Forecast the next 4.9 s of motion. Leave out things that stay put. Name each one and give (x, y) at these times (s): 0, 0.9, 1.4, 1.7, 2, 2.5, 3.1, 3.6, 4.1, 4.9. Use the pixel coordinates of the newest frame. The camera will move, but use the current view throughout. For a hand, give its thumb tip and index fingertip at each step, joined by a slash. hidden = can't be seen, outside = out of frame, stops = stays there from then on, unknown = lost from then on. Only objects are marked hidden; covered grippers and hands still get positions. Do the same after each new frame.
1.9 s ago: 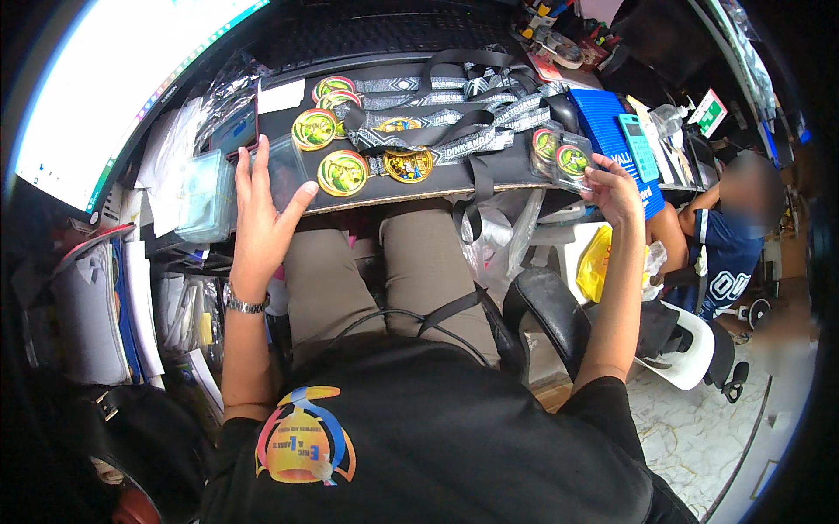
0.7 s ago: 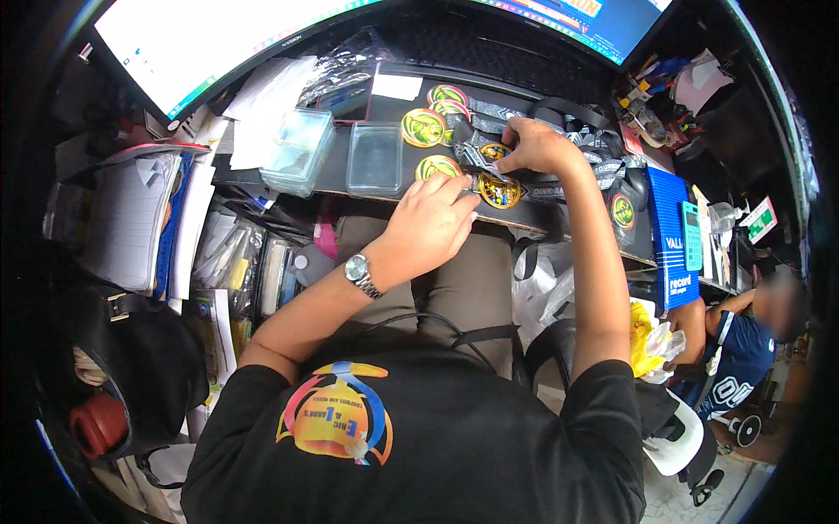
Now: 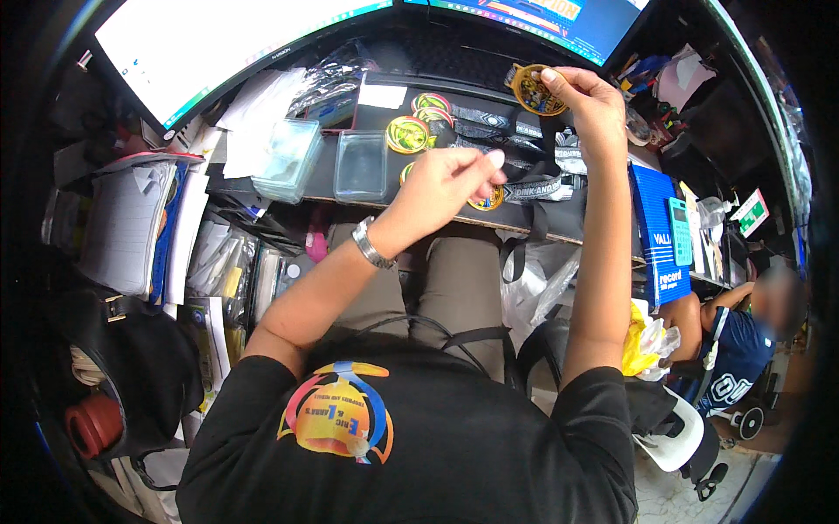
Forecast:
gold medal with black patterned lanyard: (539, 89) (606, 282) (525, 296) (508, 288) hidden hidden hidden hidden hidden (510, 287)
left hand: (490, 159)/(496, 176) (218, 76)/(204, 67) (184, 149)/(215, 121) (199, 224)/(295, 130) (288, 204)/(323, 140) (372, 208)/(410, 147) (511, 239)/(535, 234) (484, 316)/(492, 302) (422, 302)/(413, 311) (489, 299)/(503, 302)
right hand: (540, 75)/(546, 75) (622, 261)/(611, 258) (516, 276)/(515, 280) (496, 271)/(509, 273) (404, 259)/(413, 228) (439, 217)/(435, 194) (514, 244)/(527, 217) (582, 233)/(583, 233) (485, 293)/(488, 302) (479, 287)/(488, 298)

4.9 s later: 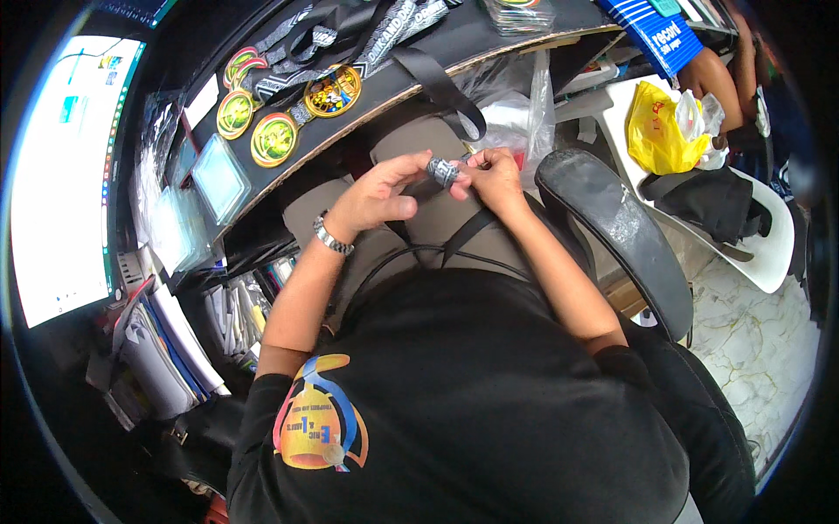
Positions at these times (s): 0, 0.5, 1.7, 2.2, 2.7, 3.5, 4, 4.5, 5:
gold medal with black patterned lanyard: (471, 152) (472, 151) (463, 146) (430, 174) (424, 168) (415, 165) (399, 152) (315, 147) (225, 123)
clear plastic medal case: (220, 178) (220, 178) (220, 178) (220, 178) (220, 178) (220, 178) (220, 178) (208, 164) (212, 171)
left hand: (414, 208)/(455, 185) (448, 153)/(452, 187) (418, 143)/(449, 190) (418, 154)/(444, 133) (425, 171)/(431, 119) (393, 141)/(419, 115) (255, 162)/(255, 145) (226, 161)/(198, 158) (213, 161)/(174, 160)
right hand: (452, 167)/(472, 169) (458, 153)/(474, 155) (469, 156)/(480, 152) (450, 199)/(440, 191) (446, 168)/(452, 165) (425, 148)/(422, 144) (406, 143)/(405, 140) (314, 133)/(316, 131) (219, 116)/(227, 116)

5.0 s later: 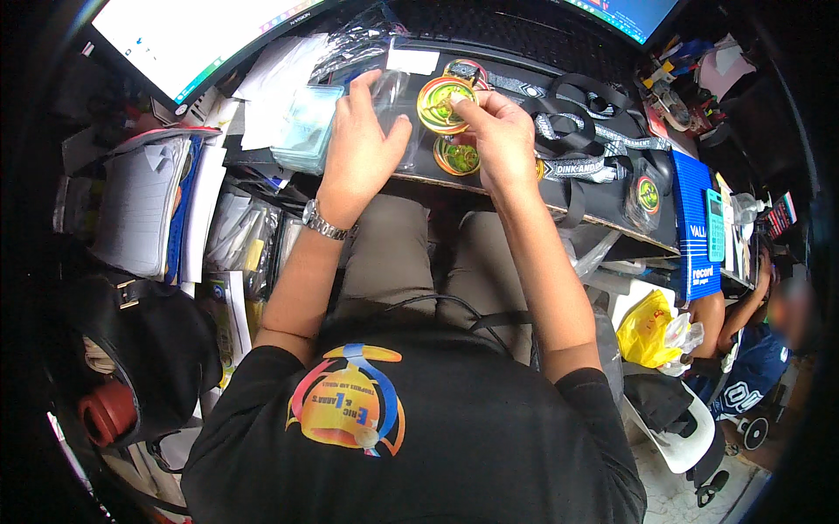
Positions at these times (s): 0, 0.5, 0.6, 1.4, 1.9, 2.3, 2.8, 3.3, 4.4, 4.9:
gold medal with black patterned lanyard: (447, 105) (412, 127) (413, 129) (411, 133) (419, 133) (428, 134) (655, 196) (651, 196) (654, 208) (654, 208)
clear plastic medal case: (397, 121) (403, 129) (403, 131) (409, 131) (418, 129) (428, 130) (656, 191) (649, 191) (654, 205) (654, 205)
gold medal with black patterned lanyard: (539, 168) (539, 168) (539, 168) (539, 168) (539, 168) (539, 168) (539, 168) (539, 168) (555, 228) (632, 312)
left hand: (403, 114)/(372, 75) (393, 110)/(362, 70) (394, 110)/(364, 69) (396, 126)/(392, 101) (396, 121)/(381, 91) (410, 122)/(400, 97) (428, 136)/(414, 98) (437, 161)/(422, 117) (513, 152)/(583, 161) (360, 37)/(363, 3)
right hand: (453, 97)/(451, 101) (419, 123)/(441, 107) (421, 125)/(443, 107) (438, 111)/(443, 113) (433, 116)/(446, 106) (444, 116)/(454, 105) (671, 188)/(673, 184) (652, 172)/(661, 169) (552, 229)/(564, 230) (632, 302)/(637, 278)

